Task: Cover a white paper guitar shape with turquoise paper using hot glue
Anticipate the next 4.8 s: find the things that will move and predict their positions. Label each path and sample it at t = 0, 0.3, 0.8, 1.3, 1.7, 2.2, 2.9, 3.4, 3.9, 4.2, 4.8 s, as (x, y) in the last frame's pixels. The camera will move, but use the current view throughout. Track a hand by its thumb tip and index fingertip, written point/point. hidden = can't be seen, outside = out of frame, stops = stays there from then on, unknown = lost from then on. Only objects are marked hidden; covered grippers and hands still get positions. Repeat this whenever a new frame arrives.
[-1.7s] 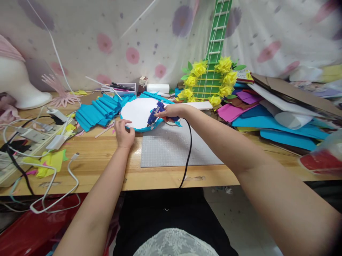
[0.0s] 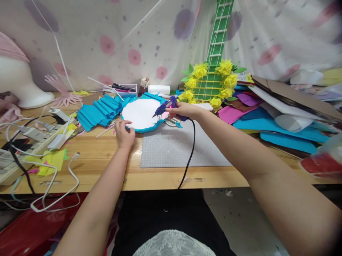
dark blue hot glue gun: (168, 106) (167, 111) (159, 112) (202, 111) (202, 119) stops
left hand: (130, 129)/(131, 125) (130, 129)/(131, 125) (130, 129)/(131, 125) (129, 128)/(130, 124) (131, 128)/(132, 124) (143, 127)/(138, 118) (149, 129)/(135, 116) (149, 129)/(137, 113) (143, 127)/(135, 113) (135, 122)/(130, 113) (141, 127)/(119, 115)
right hand: (165, 110)/(170, 115) (165, 115)/(169, 118) (158, 117)/(164, 118) (196, 113)/(197, 118) (198, 121)/(207, 116) (156, 126)/(163, 109) (149, 125)/(159, 107) (149, 123)/(159, 109) (151, 122)/(158, 111) (165, 111)/(164, 117) (153, 123)/(164, 113)

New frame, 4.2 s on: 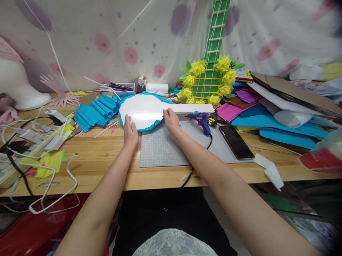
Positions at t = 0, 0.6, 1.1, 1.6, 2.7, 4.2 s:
left hand: (133, 122)/(127, 113) (139, 127)/(117, 115) (137, 127)/(119, 114) (137, 128)/(120, 113) (141, 128)/(123, 113) (157, 121)/(155, 121)
right hand: (163, 109)/(163, 116) (151, 122)/(162, 111) (144, 126)/(158, 109) (145, 127)/(156, 110) (155, 123)/(157, 111) (197, 121)/(202, 123)

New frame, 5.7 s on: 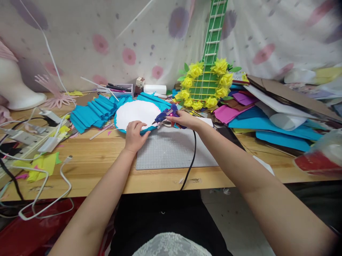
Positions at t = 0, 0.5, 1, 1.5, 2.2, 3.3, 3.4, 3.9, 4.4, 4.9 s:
dark blue hot glue gun: (168, 114) (162, 115) (161, 115) (166, 113) (169, 113) (170, 117) (169, 117) (171, 113) (194, 124) (194, 127)
left hand: (149, 131)/(146, 126) (129, 123)/(128, 121) (130, 125)/(129, 121) (130, 125)/(129, 121) (129, 124)/(130, 122) (137, 124)/(136, 121) unknown
right hand: (165, 118)/(169, 121) (159, 118)/(167, 122) (157, 120)/(166, 124) (163, 119)/(172, 120) (165, 120)/(171, 119) (165, 121)/(168, 122) (165, 122)/(168, 122) (167, 116)/(169, 120) (189, 129)/(190, 128) (191, 115)/(193, 111)

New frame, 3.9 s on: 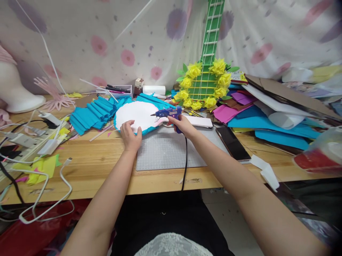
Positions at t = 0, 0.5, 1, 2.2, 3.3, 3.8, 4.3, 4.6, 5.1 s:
dark blue hot glue gun: (170, 114) (194, 125) (194, 128) stops
left hand: (139, 128)/(135, 122) (138, 130)/(137, 125) (138, 125)/(141, 123) (149, 129)/(145, 123) (147, 128)/(143, 121) (142, 126)/(143, 121) (149, 126)/(143, 120) stops
right hand: (167, 117)/(169, 120) (189, 129)/(190, 128) (190, 115)/(192, 112) (149, 128)/(149, 127) (151, 128)/(158, 123) (152, 122)/(158, 120) (157, 119)/(159, 128) (156, 126)/(159, 128) (160, 126)/(160, 124)

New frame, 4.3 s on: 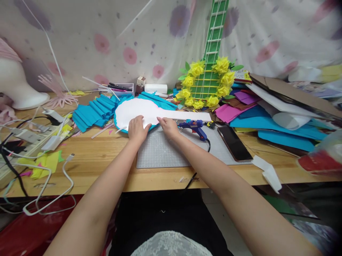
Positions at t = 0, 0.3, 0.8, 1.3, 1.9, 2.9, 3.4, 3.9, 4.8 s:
white paper guitar with turquoise covering: (139, 114) (139, 114) (139, 114) (139, 114) (139, 112) (134, 108) (118, 91) (137, 115) (137, 121)
left hand: (149, 124)/(143, 118) (148, 124)/(144, 118) (148, 124)/(144, 119) (150, 123)/(147, 120) (146, 120)/(144, 115) (141, 117)/(139, 108) (100, 90)/(106, 94) (117, 116)/(118, 113) (113, 115)/(117, 116)
right hand: (158, 118)/(160, 126) (157, 124)/(160, 126) (161, 124)/(161, 123) (159, 125)/(161, 126) (162, 123)/(161, 126) (162, 127)/(162, 127) (160, 126)/(162, 124) (160, 121)/(167, 114) (158, 124)/(164, 114)

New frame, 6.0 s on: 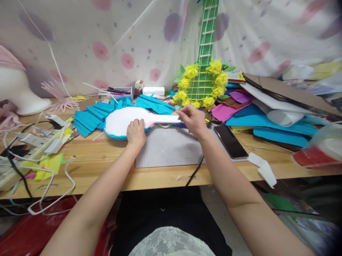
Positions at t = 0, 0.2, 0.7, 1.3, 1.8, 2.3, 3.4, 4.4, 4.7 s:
dark blue hot glue gun: (183, 126) (183, 126) (190, 126) (173, 123) (177, 121) (176, 121) (166, 124) stops
small turquoise paper scrap: hidden hidden hidden (155, 120) (151, 122) (105, 142) stops
left hand: (142, 130)/(144, 121) (147, 133)/(145, 123) (139, 133)/(139, 126) (147, 129)/(143, 122) (149, 125)/(144, 121) (93, 128)/(88, 127) (139, 133)/(140, 125) stops
right hand: (177, 111)/(178, 114) (196, 116)/(202, 122) (185, 132)/(188, 130) (168, 126)/(170, 127) (169, 126)/(170, 128) (168, 124)/(170, 126) (161, 127)/(165, 132) stops

